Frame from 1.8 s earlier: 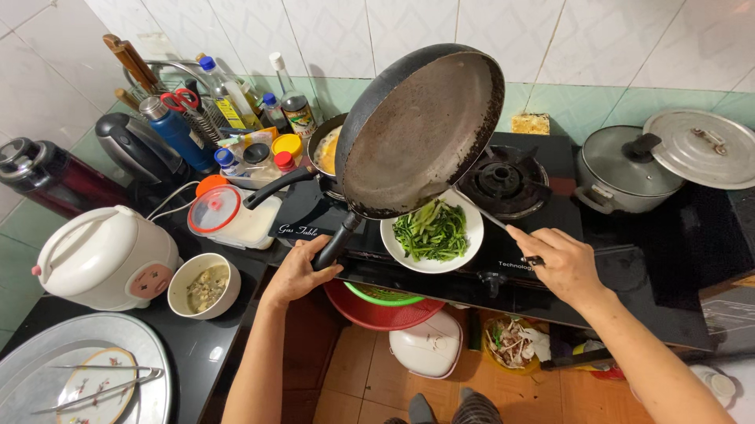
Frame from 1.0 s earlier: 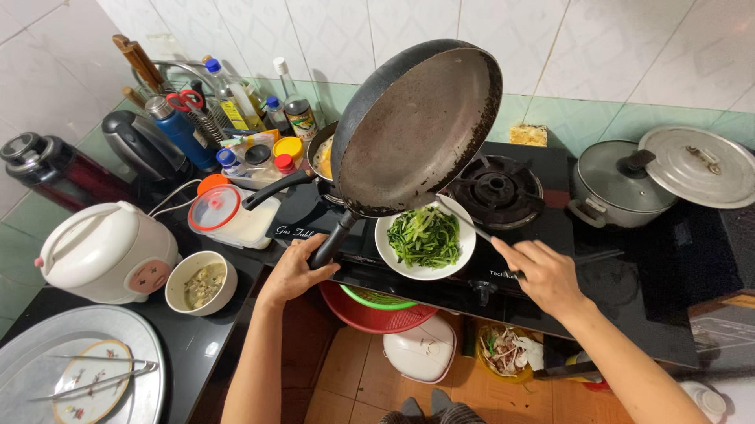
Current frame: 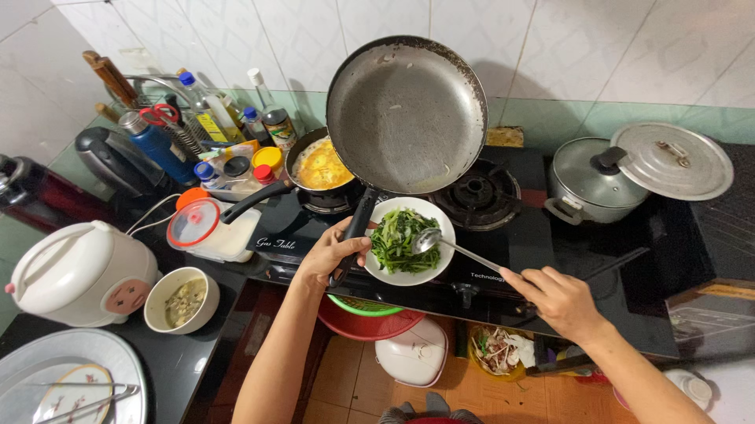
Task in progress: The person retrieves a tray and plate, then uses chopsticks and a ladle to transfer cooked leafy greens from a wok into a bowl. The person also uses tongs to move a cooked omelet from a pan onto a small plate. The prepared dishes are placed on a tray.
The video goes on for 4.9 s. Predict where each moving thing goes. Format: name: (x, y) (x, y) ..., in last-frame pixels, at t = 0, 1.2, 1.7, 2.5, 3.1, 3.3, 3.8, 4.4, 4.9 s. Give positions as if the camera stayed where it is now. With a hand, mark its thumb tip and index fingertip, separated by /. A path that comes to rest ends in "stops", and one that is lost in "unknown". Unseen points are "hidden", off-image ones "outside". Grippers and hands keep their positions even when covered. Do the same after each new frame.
large worn frying pan: (406, 115) (485, 156) (475, 156) (483, 156) stops
metal slotted ladle: (460, 250) (543, 178) (531, 172) (520, 182) stops
pair of black chopsticks: hidden (616, 186) (597, 170) (580, 173) (576, 170) (582, 144) (446, 226) (444, 247) (425, 230)
left hand: (372, 241)/(376, 225) (447, 243)/(453, 235) (507, 246)/(502, 242) (496, 261)/(480, 239) (412, 249)/(393, 218) (388, 247)/(373, 220) (359, 253)/(354, 228) stops
right hand: (528, 288)/(504, 269) (586, 204)/(579, 191) (572, 190)/(564, 180) (561, 191)/(552, 185) (557, 173)/(552, 181) (564, 140)/(574, 140) (445, 241)/(440, 225) (447, 264)/(447, 251) (432, 238)/(432, 228)

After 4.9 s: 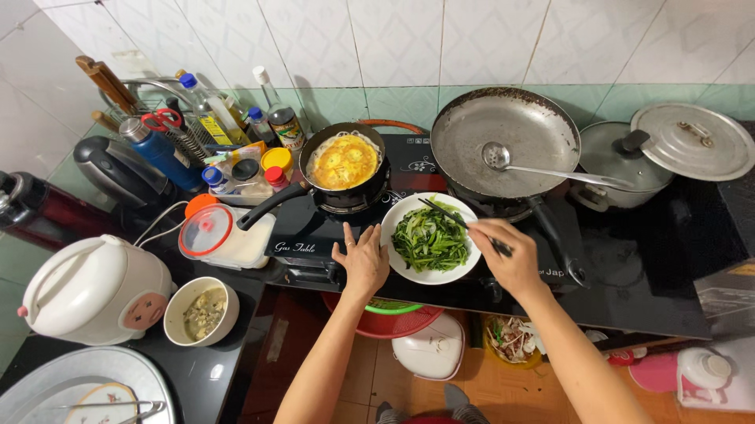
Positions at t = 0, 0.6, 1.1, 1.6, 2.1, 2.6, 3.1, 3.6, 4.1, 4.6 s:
pair of black chopsticks: (465, 226) (455, 274) (467, 304) (504, 266) (497, 236) (484, 240) (479, 234) (474, 235) (469, 250) (460, 243)
right hand: (473, 234)/(472, 224) (442, 265)/(442, 256) (479, 301)/(472, 301) (514, 270)/(512, 265) (504, 231)/(501, 232) (496, 224)/(491, 227) (487, 227)/(480, 230) (482, 228)/(476, 228) (482, 238)/(476, 242) (482, 225)/(474, 230)

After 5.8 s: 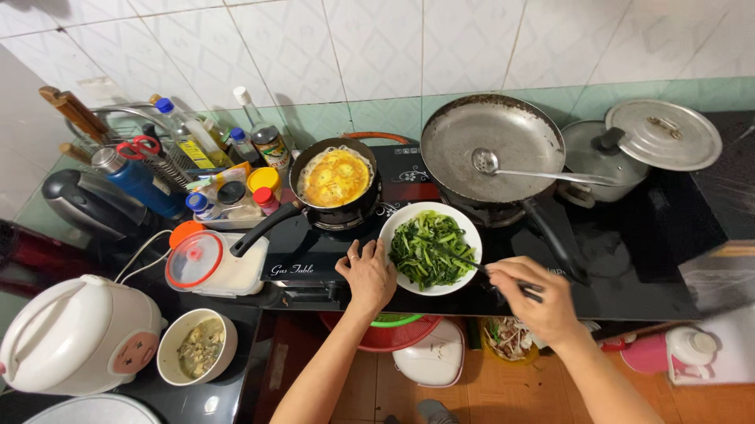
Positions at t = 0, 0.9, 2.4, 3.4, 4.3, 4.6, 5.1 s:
white bowl of leafy greens: (429, 249) (434, 249) outside outside outside outside outside
pair of black chopsticks: (486, 271) (479, 239) (219, 369) outside outside outside outside
left hand: (388, 268)/(378, 239) (380, 254)/(376, 234) outside outside outside outside outside
right hand: (497, 278)/(493, 272) (477, 242)/(479, 234) (216, 379)/(218, 373) outside outside outside outside

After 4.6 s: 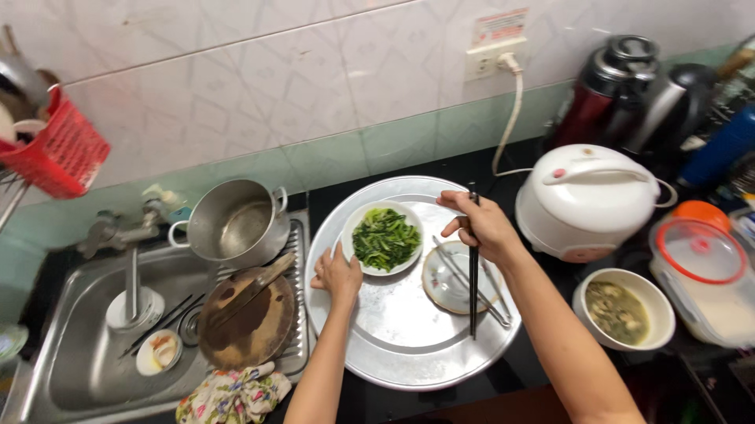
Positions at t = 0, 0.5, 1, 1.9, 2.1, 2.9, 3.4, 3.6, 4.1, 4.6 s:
pair of black chopsticks: (473, 265) (632, 353) outside (715, 375) (675, 345) (654, 331) (665, 324) outside outside outside
left hand: (355, 259)/(339, 240) (513, 315)/(511, 290) outside/(747, 412) (639, 362)/(670, 333) (617, 351)/(643, 324) (618, 341)/(646, 321) (644, 346)/(670, 324) (711, 365)/(743, 342) outside outside
right hand: (461, 195)/(445, 198) (647, 367)/(635, 353) outside (709, 420)/(704, 397) (669, 386)/(664, 364) (643, 371)/(645, 357) (655, 379)/(656, 363) outside outside outside

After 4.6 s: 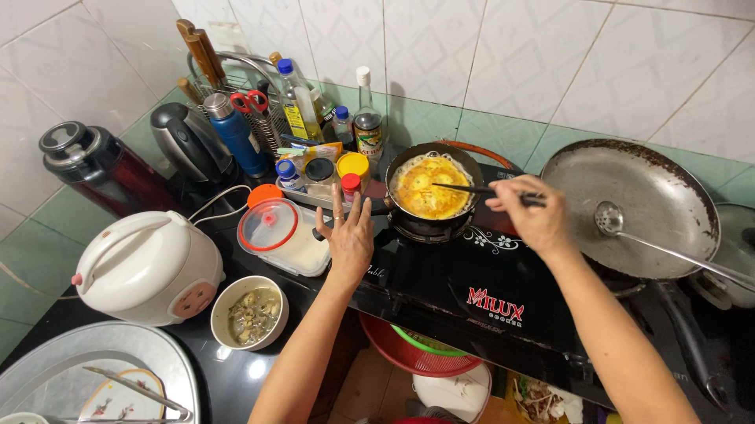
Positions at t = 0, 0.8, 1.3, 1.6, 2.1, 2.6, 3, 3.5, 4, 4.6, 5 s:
pair of black chopsticks: (486, 192) (478, 203) (473, 216) (484, 201) (513, 170) (498, 183) (481, 199) (469, 211) (472, 190) (475, 180) (466, 199)
left hand: (369, 224)/(367, 202) (359, 221)/(364, 201) (354, 225)/(362, 202) (353, 226)/(363, 204) (354, 225)/(363, 203) (354, 224)/(364, 203) (353, 224)/(364, 203) (353, 227)/(363, 205) (360, 230)/(365, 205) (369, 235)/(370, 216) (376, 238)/(375, 218)
right hand: (502, 187)/(496, 191) (486, 203)/(482, 204) (485, 214)/(480, 216) (501, 195)/(492, 199) (539, 148)/(521, 162) (542, 148)/(517, 166) (503, 197)/(490, 198) (502, 208)/(483, 208) (489, 181)/(476, 190) (496, 156)/(482, 164) (476, 197)/(470, 197)

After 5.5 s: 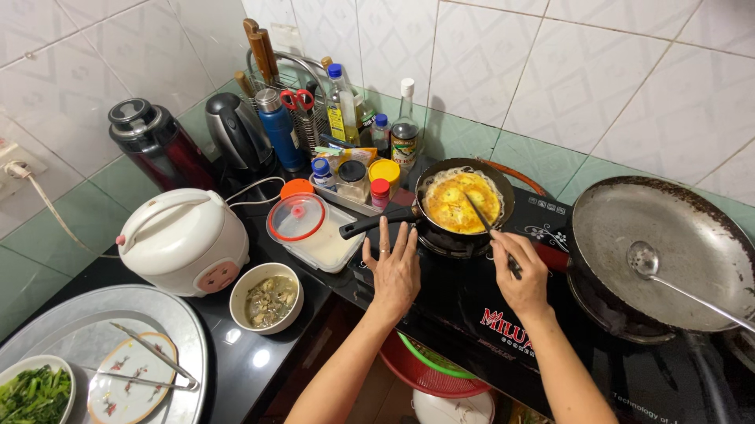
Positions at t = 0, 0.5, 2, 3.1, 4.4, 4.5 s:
pair of black chopsticks: (491, 233) (437, 263) (279, 289) stops
metal tongs: (144, 365) (144, 365) (144, 365) (123, 368) (374, 277) (402, 283)
left hand: (413, 255)/(413, 230) (408, 280)/(394, 245) (245, 372)/(208, 350) (160, 402)/(156, 397) (396, 319)/(394, 310) (409, 308)/(413, 308)
right hand: (495, 246)/(493, 232) (442, 286)/(435, 272) (306, 300)/(269, 294) (171, 378)/(153, 347) (396, 325)/(408, 299) (420, 329)/(434, 304)

